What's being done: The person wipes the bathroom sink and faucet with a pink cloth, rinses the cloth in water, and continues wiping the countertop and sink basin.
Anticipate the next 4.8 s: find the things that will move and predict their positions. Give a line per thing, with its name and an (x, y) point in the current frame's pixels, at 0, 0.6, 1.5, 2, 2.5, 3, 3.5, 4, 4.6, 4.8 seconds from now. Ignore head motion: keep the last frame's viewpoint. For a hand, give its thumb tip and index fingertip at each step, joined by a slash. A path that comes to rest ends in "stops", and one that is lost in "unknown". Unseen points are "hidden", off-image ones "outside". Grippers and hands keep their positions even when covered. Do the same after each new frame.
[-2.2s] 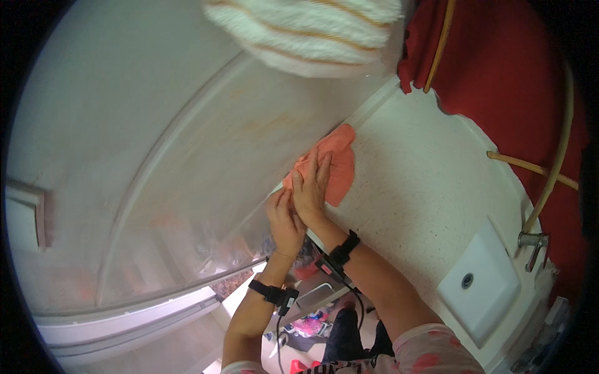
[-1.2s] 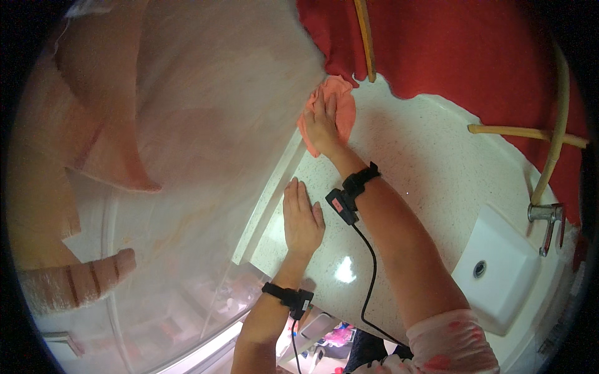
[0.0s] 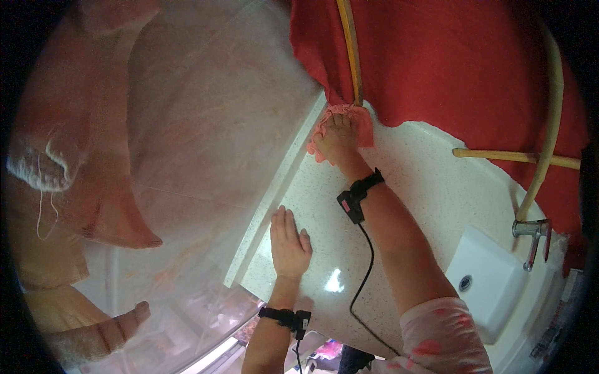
pink cloth: (342, 131) (335, 153) (366, 156) (373, 155) (395, 162) (406, 165) (411, 170) (401, 170) (399, 185) (363, 228)
left hand: (300, 233)/(287, 213) (301, 226)/(289, 210) (319, 194)/(303, 176) stops
right hand: (317, 135)/(326, 118) (316, 165)/(320, 140) (347, 155)/(353, 133) (355, 154)/(366, 130) (376, 166)/(386, 143) (386, 176)/(403, 148) (386, 185)/(402, 153) (380, 186)/(384, 158) (375, 211)/(380, 181) (350, 257)/(344, 224)

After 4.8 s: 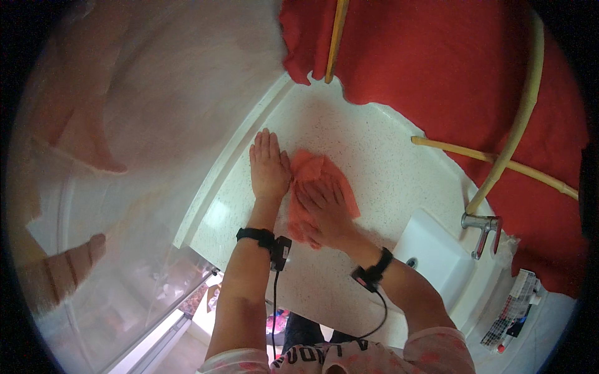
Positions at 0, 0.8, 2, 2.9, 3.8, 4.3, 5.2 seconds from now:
pink cloth: (320, 194) (275, 170) (384, 192) (432, 189) (447, 200) (415, 174) (426, 181)
left hand: (279, 152)/(268, 134) (283, 190)/(268, 166) (387, 214)/(386, 187) (435, 197)/(435, 179) (451, 213)/(456, 194) (419, 193)/(419, 170) (424, 195)/(429, 174)
right hand: (305, 222)/(302, 188) (266, 200)/(261, 167) (360, 217)/(372, 185) (418, 189)/(430, 170) (430, 203)/(450, 187) (388, 197)/(405, 164) (401, 194)/(417, 169)

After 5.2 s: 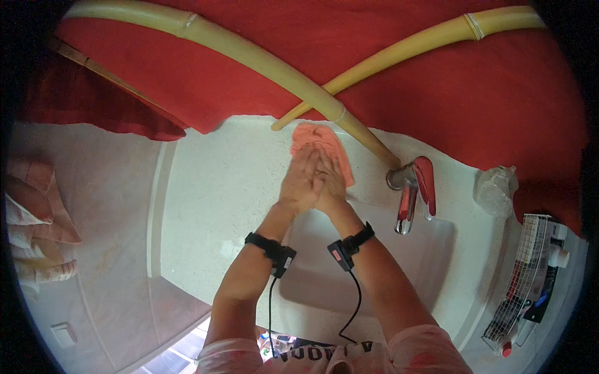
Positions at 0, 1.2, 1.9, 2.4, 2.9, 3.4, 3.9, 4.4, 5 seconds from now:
pink cloth: (321, 157) (258, 145) (259, 167) (269, 211) (333, 156) (366, 181) (410, 206) (423, 185) (425, 179)
left hand: (320, 175)/(316, 150) (253, 157)/(245, 141) (260, 184)/(250, 164) (277, 234)/(263, 211) (338, 168)/(333, 144) (371, 206)/(368, 181) (415, 228)/(410, 201) (429, 194)/(425, 168) (428, 184)/(418, 161)
right hand: (299, 183)/(305, 150) (245, 176)/(242, 143) (251, 194)/(246, 167) (264, 238)/(257, 214) (321, 179)/(324, 143) (352, 204)/(360, 177) (404, 216)/(405, 195) (410, 198)/(420, 171) (412, 188)/(421, 163)

